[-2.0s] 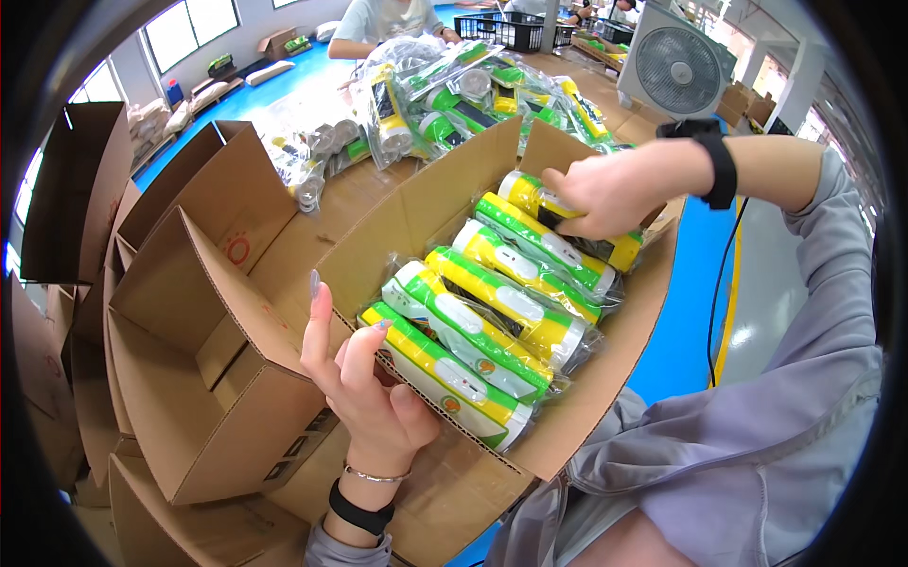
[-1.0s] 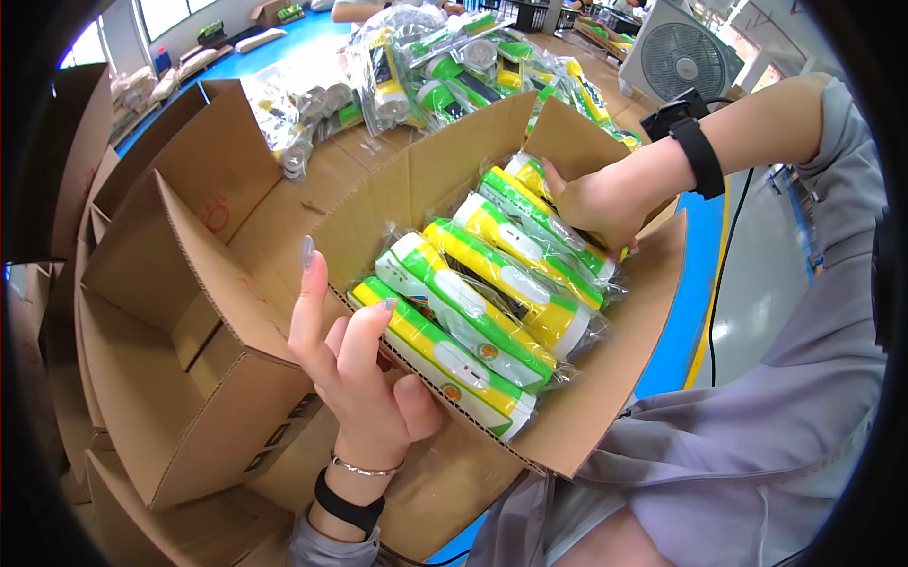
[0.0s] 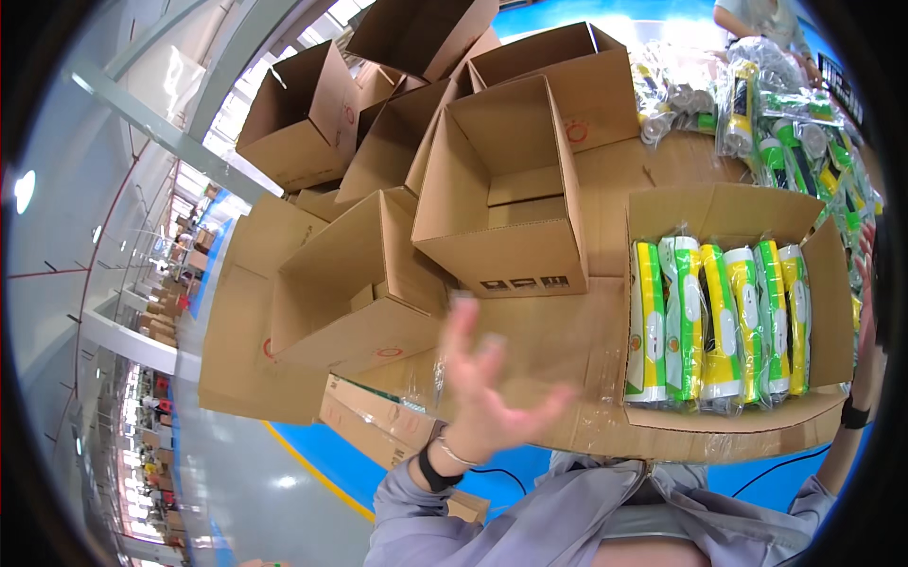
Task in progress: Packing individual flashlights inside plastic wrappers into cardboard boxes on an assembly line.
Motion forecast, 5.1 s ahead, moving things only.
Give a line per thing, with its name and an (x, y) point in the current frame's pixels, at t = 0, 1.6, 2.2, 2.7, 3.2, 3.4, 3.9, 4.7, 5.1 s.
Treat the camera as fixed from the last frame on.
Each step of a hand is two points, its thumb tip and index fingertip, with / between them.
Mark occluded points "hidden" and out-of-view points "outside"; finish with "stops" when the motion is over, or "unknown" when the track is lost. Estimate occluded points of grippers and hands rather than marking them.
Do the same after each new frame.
cardboard box filled with flashlights: (731, 312) (728, 322) (730, 336) (685, 348) (558, 355) (464, 338) (369, 268) hidden hidden
open cardboard box: (355, 283) (461, 88) (444, 81) (440, 83) (449, 86) stops
wrapped yellow-green flashlight: (796, 319) (785, 340) (783, 373) (756, 377) (652, 382) (555, 356) hidden hidden hidden
left hand: (558, 383)/(486, 319) (495, 197)/(491, 162) (553, 201)/(549, 168) (538, 208)/(542, 183) (490, 499)/(413, 471) (579, 452)/(557, 409) (442, 321)/(348, 337) (501, 240)/(480, 198) (536, 158)/(507, 144)
right hand: (865, 264)/(864, 233) (821, 300)/(808, 279) (826, 331)/(813, 309) (813, 327)/(793, 304) (694, 308)/(657, 297) (585, 278)/(552, 279) (432, 231)/(439, 222) (608, 209)/(598, 205) (728, 126)/(710, 120)

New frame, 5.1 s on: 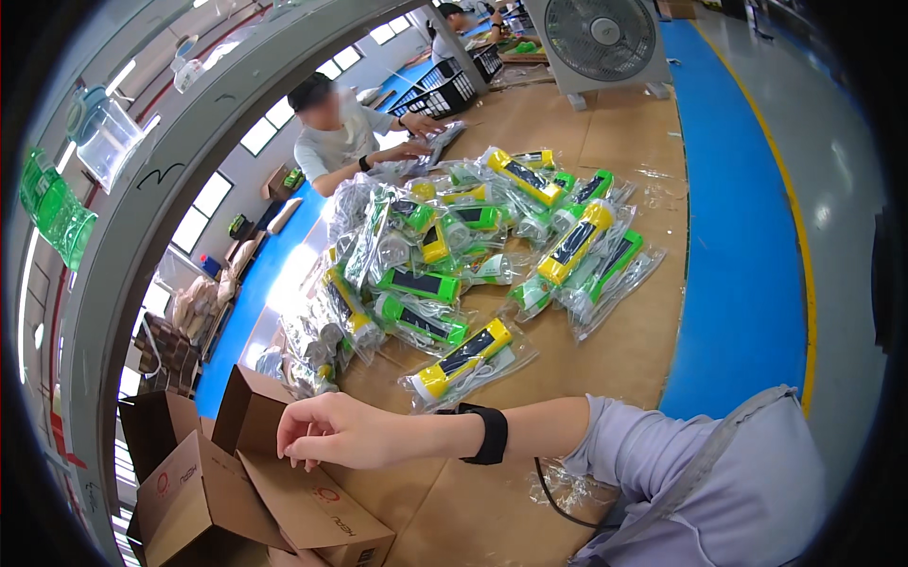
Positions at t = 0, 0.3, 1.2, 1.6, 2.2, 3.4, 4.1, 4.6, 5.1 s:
open cardboard box: (199, 510) (207, 518) (226, 497) (518, 490) (438, 451) (429, 520) (368, 546) (326, 566) (361, 551)
wrapped yellow-green flashlight: (465, 357) (465, 357) (465, 357) (465, 357) hidden (420, 369) (404, 469) (470, 520) (537, 530)
left hand: (291, 528)/(275, 527) outside outside (545, 534)/(519, 528) (401, 557)/(339, 521) outside outside outside outside
right hand: (292, 451)/(289, 453) (291, 446)/(285, 447) (422, 219)/(398, 191) (396, 277)/(371, 270) (442, 380)/(416, 342) (424, 390)/(400, 369) (447, 486)/(416, 450) (436, 549)/(488, 526) outside

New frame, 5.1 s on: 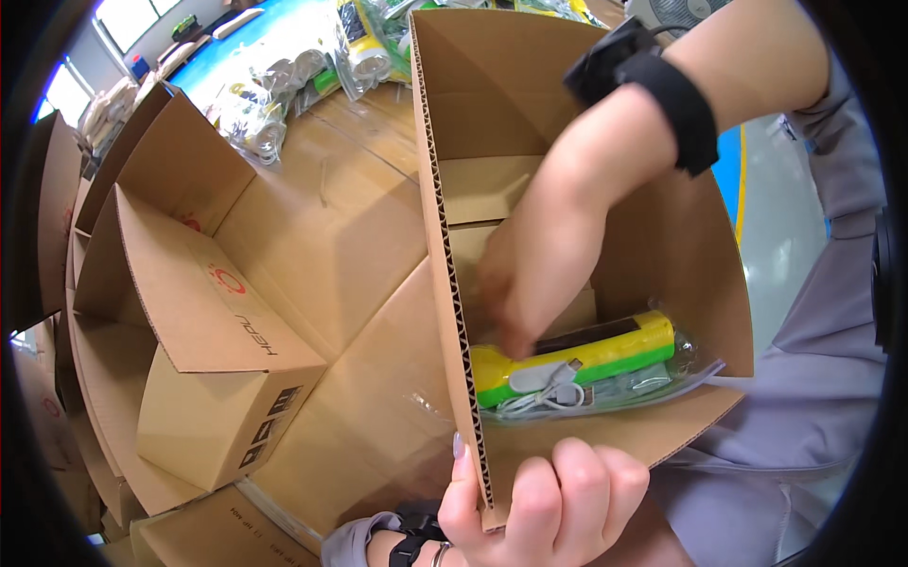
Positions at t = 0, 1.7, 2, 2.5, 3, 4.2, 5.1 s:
open cardboard box: (567, 269) (448, 286) (447, 287) (441, 286) (440, 290) (394, 329) (388, 371)
wrapped yellow-green flashlight: (575, 361) (432, 409) (435, 414) (433, 411) (433, 412) (431, 413) (425, 427)
wrapped yellow-green flashlight: hidden (633, 95) (629, 93) (642, 87) (667, 123) (669, 159) (418, 360)
left hand: (571, 445)/(575, 457) (328, 528)/(322, 517) (343, 522)/(338, 511) (343, 510)/(341, 505) (350, 510)/(349, 505) (334, 528)/(322, 492) (295, 482)/(270, 424)
right hand: outside/(500, 526) (664, 100)/(622, 74) (656, 105)/(629, 84) (671, 116)/(657, 101) (669, 124)/(643, 126) (632, 139)/(617, 119) (472, 327)/(471, 275)

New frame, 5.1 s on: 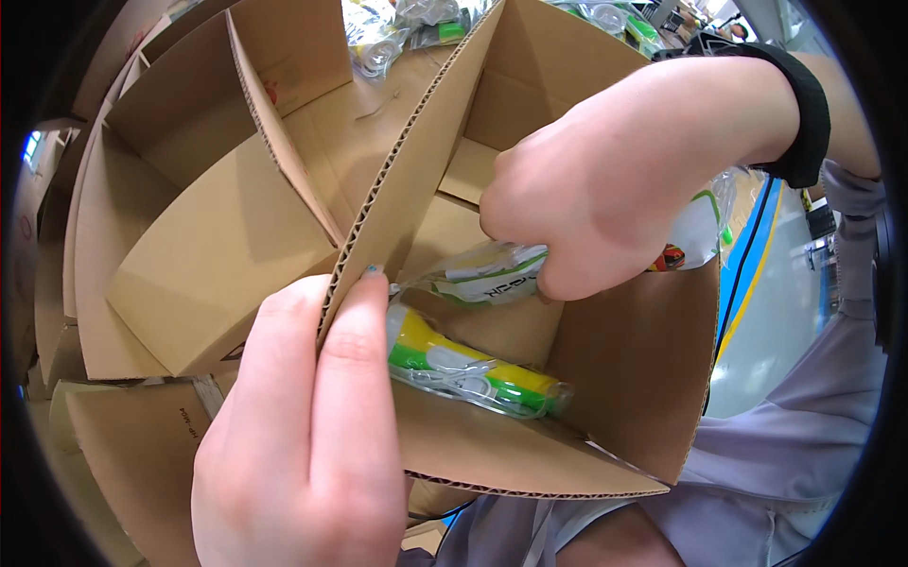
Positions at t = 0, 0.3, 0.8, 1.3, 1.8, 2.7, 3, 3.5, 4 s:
open cardboard box: (504, 276) (480, 272) (476, 274) (548, 335) (503, 259) (531, 230) (534, 225) (532, 230) (535, 222)
wrapped yellow-green flashlight: (461, 369) (446, 368) (449, 371) (517, 422) (463, 368) (507, 358) (513, 351) (510, 353) (514, 344)
wrapped yellow-green flashlight: (567, 262) (538, 275) (504, 298) (524, 346) (474, 323) (517, 310) (522, 303) (519, 307) (523, 298)
wrapped yellow-green flashlight: hidden hidden hidden hidden hidden (662, 153) (658, 140) (668, 192) hidden
left hand: (308, 384)/(351, 286) (387, 396)/(365, 289) (387, 409)/(365, 300) (452, 451)/(450, 352) (328, 434)/(350, 304) (334, 453)/(369, 249) (347, 433)/(371, 239) (340, 432)/(368, 248) (362, 413)/(375, 233)
right hand: (575, 271)/(574, 233) (505, 296)/(519, 257) (561, 310)/(583, 256) (575, 377)/(601, 325) (537, 339)/(541, 301) (666, 176)/(664, 147) (649, 167)/(660, 141) (646, 208)/(630, 176) (641, 204)/(645, 165)

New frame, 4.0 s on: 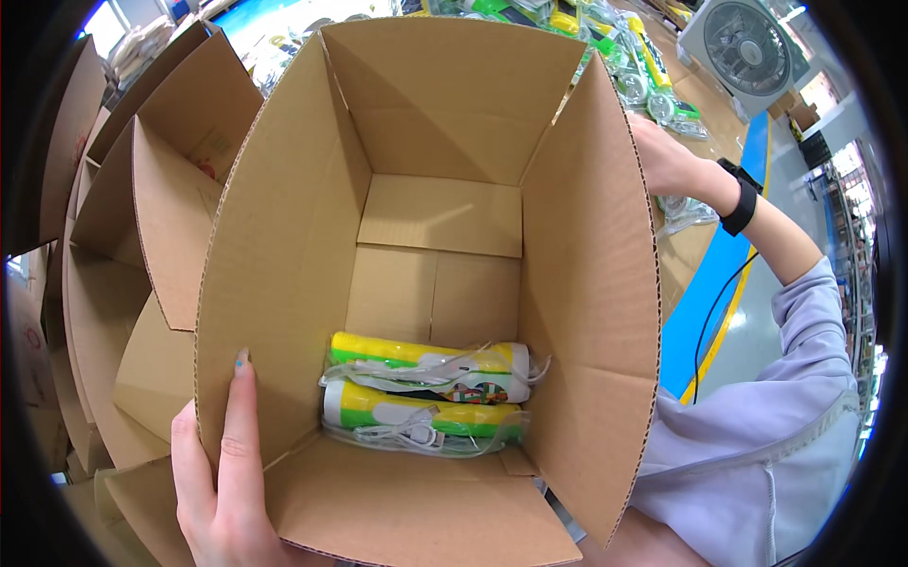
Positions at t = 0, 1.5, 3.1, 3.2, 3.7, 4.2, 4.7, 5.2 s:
open cardboard box: (433, 283) (406, 325) (355, 370) (355, 374) (340, 383) (347, 357) (372, 351) (372, 344)
wrapped yellow-green flashlight: (423, 418) (401, 445) (361, 468) (364, 472) (375, 489) (381, 474) (401, 472) (368, 465)
wrapped yellow-green flashlight: (428, 370) (408, 398) (360, 430) (360, 433) (363, 449) (368, 432) (386, 429) (366, 421)
wrapped yellow-green flashlight: hidden (764, 14) (441, 297) (459, 291) (442, 297) (425, 301) (453, 319) (434, 309)
left hand: (306, 483)/(250, 365) (298, 493)/(255, 368) (316, 475)/(257, 377) (320, 476)/(262, 376) (328, 459)/(278, 387) (310, 441)/(278, 375) (300, 428)/(273, 371) (291, 447)/(261, 383)
right hand: (607, 186)/(604, 143) (761, 44)/outside (548, 265)/(514, 228) (555, 271)/(530, 230) (510, 304)/(521, 246) (498, 340)/(498, 265) (522, 349)/(498, 286) (508, 341)/(489, 295)

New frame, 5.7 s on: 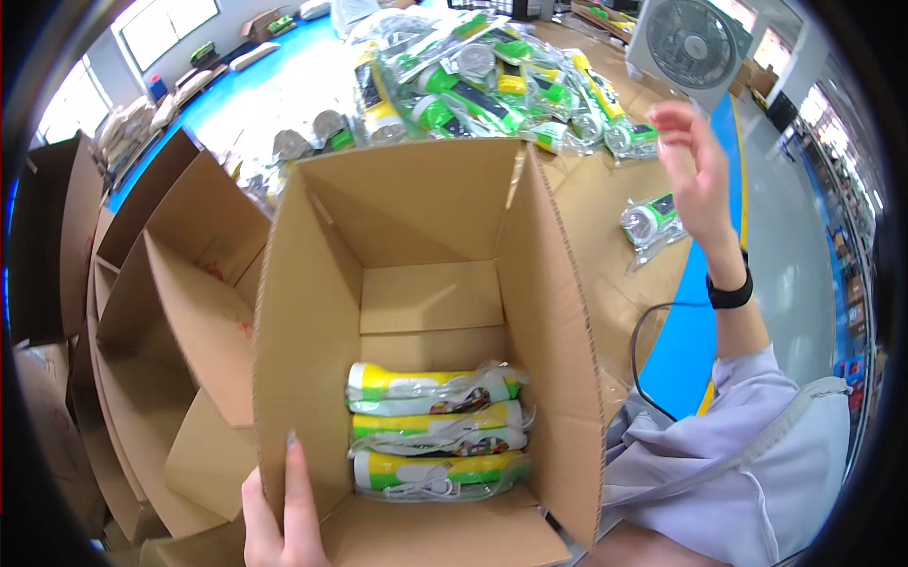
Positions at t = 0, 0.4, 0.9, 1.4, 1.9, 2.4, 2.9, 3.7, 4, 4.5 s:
open cardboard box: (428, 354) (414, 344) (423, 341) (423, 336) (421, 332) stops
wrapped yellow-green flashlight: (437, 473) (450, 464) (449, 466) (445, 462) stops
wrapped green-yellow flashlight: (653, 220) (645, 220) (592, 233) (584, 162) (587, 175) (590, 178) (589, 186) (603, 188) (606, 185) (563, 168)
left hand: (356, 529)/(296, 444) (356, 527)/(291, 436) (349, 525)/(296, 439) (337, 521)/(292, 441) (342, 521)/(297, 438) (341, 528)/(289, 437) (339, 519)/(295, 437) unknown
right hand: (668, 147)/(656, 116) (672, 225)/(660, 194) (577, 246)/(603, 229) (585, 143)/(562, 152) (570, 171)/(569, 157) (563, 196)/(566, 169) (546, 217)/(546, 185) (612, 162)/(574, 168) (604, 174)/(577, 176) (593, 166)/(573, 181)

